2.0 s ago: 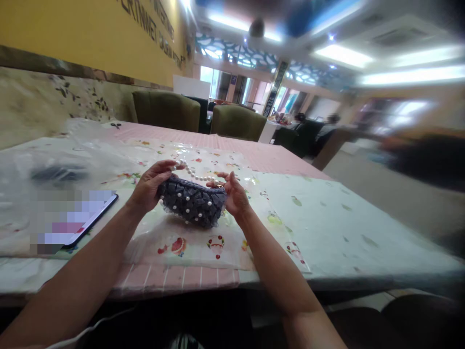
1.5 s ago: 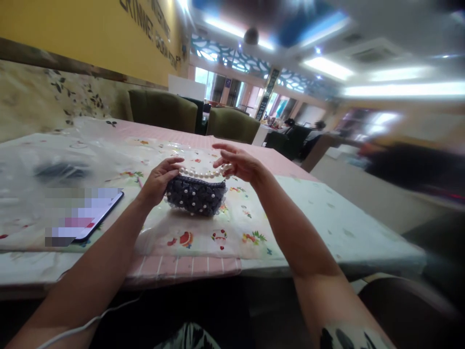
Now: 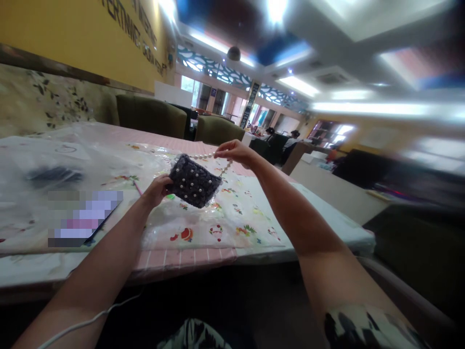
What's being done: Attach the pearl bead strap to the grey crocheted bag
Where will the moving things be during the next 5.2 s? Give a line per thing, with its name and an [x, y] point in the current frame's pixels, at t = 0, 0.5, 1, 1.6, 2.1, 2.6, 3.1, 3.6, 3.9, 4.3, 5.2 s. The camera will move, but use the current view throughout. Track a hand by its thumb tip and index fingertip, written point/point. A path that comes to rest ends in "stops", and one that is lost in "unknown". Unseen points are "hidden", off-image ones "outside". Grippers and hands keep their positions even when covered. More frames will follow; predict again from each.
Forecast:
grey crocheted bag: [194, 182] [195, 179] [197, 185] [199, 198] [199, 200] [196, 197] [213, 183] [194, 187] [196, 204] [200, 204] [199, 208]
pearl bead strap: [217, 154] hidden hidden [202, 173] [198, 176] [209, 170] [218, 134] [231, 171] [229, 214] [225, 203] [224, 203]
left hand: [175, 181]/[176, 179] [178, 181]/[176, 175] [182, 184]/[182, 178] [185, 179]/[191, 181] [187, 179]/[176, 189] [185, 179]/[178, 179] [186, 180]/[193, 186] [182, 180]/[180, 183] [184, 193]/[179, 190] [188, 214]/[186, 209] [182, 217]/[184, 210]
right hand: [215, 156]/[215, 157] [213, 172]/[209, 169] [216, 175]/[211, 176] [213, 181]/[210, 183] [216, 183]/[213, 183] [216, 173]/[213, 169] [215, 131]/[220, 137] [228, 167]/[231, 168] [227, 207]/[226, 205] [216, 216]/[215, 217] [219, 212]/[216, 215]

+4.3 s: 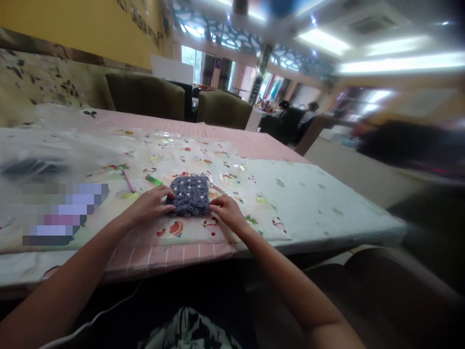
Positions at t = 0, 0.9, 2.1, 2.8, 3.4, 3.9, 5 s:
grey crocheted bag: [190, 195] [190, 199] [177, 192] [176, 193] [177, 200] [184, 181] [190, 182]
pearl bead strap: [220, 192] [219, 192] [207, 209] [208, 211] [213, 217] [224, 161] [195, 126]
left hand: [175, 206]/[175, 200] [170, 210]/[173, 202] [195, 214]/[194, 218] [183, 219]/[182, 223] [166, 187]/[161, 184] [175, 189]/[176, 179] [180, 146]/[179, 137]
right hand: [210, 207]/[210, 208] [213, 203]/[209, 206] [203, 188]/[201, 190] [206, 187]/[202, 184] [210, 202]/[216, 200] [218, 156]/[219, 145] [199, 131]/[182, 132]

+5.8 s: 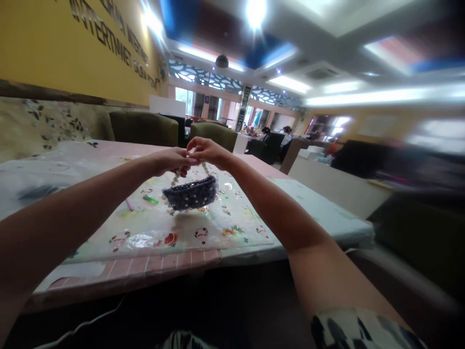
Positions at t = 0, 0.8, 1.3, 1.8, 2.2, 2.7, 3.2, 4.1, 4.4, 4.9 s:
grey crocheted bag: [190, 194] [206, 193] [201, 193] [200, 196] [202, 200] [199, 203] [199, 213] [199, 214] stops
pearl bead strap: [190, 155] [213, 154] [203, 156] [204, 163] [205, 175] [202, 180] [199, 185] [197, 187] [197, 188] [191, 194]
left hand: [201, 165]/[197, 165] [212, 157]/[214, 160] [203, 155]/[204, 158] [206, 163]/[203, 166] [212, 178]/[213, 179] [208, 182]/[207, 184] [203, 186]/[205, 187] [202, 188]/[204, 188] [202, 189]/[204, 188] [200, 190]/[202, 192]
right hand: [189, 154]/[188, 151] [222, 177]/[219, 179] [219, 177]/[216, 177] [219, 183]/[217, 180] [216, 185]/[213, 182] [213, 186]/[214, 183] [208, 189]/[207, 187] stops

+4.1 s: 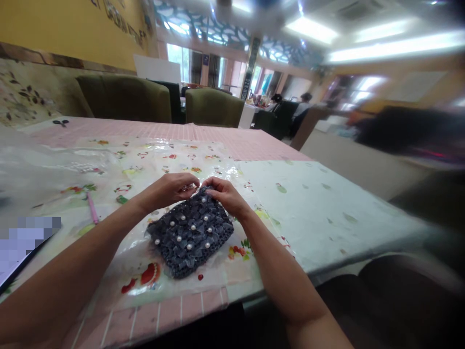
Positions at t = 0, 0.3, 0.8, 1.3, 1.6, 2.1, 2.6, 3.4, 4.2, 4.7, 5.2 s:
pearl bead strap: [187, 189] [188, 190] [177, 200] [166, 210] [159, 217] [156, 219] [159, 221] [156, 227] [159, 226] [155, 228] [155, 227]
left hand: [194, 190]/[197, 189] [194, 191]/[198, 189] [193, 193]/[195, 194] [196, 188]/[191, 199] [195, 192]/[188, 199] [194, 195]/[191, 202] [198, 196]/[193, 202] [201, 191]/[196, 198] [200, 193]/[193, 197] [198, 190]/[192, 198] [196, 189]/[188, 196]

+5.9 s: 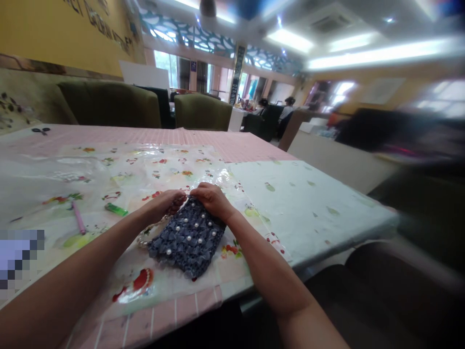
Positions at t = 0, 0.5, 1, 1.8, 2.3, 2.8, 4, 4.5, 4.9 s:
left hand: [188, 196]/[179, 200] [189, 196]/[181, 201] [189, 195]/[183, 202] [187, 197]/[183, 200] [182, 195]/[181, 198] [188, 194]/[188, 196] [194, 197]/[191, 196] [192, 196]/[189, 195] [187, 192]/[184, 193]
right hand: [194, 194]/[189, 197] [197, 194]/[191, 197] [196, 194]/[190, 197] [196, 194]/[189, 196] [193, 198]/[187, 202] [193, 192]/[193, 190] [195, 193]/[198, 198] stops

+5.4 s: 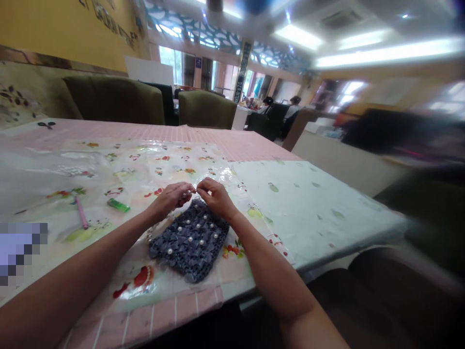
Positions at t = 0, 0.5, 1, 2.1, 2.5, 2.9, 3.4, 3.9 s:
left hand: [193, 187]/[192, 195] [195, 187]/[187, 194] [196, 187]/[188, 193] [193, 193]/[189, 200] [194, 195]/[187, 200] [190, 197]/[185, 199] [195, 195]/[194, 199] [197, 195]/[194, 194]

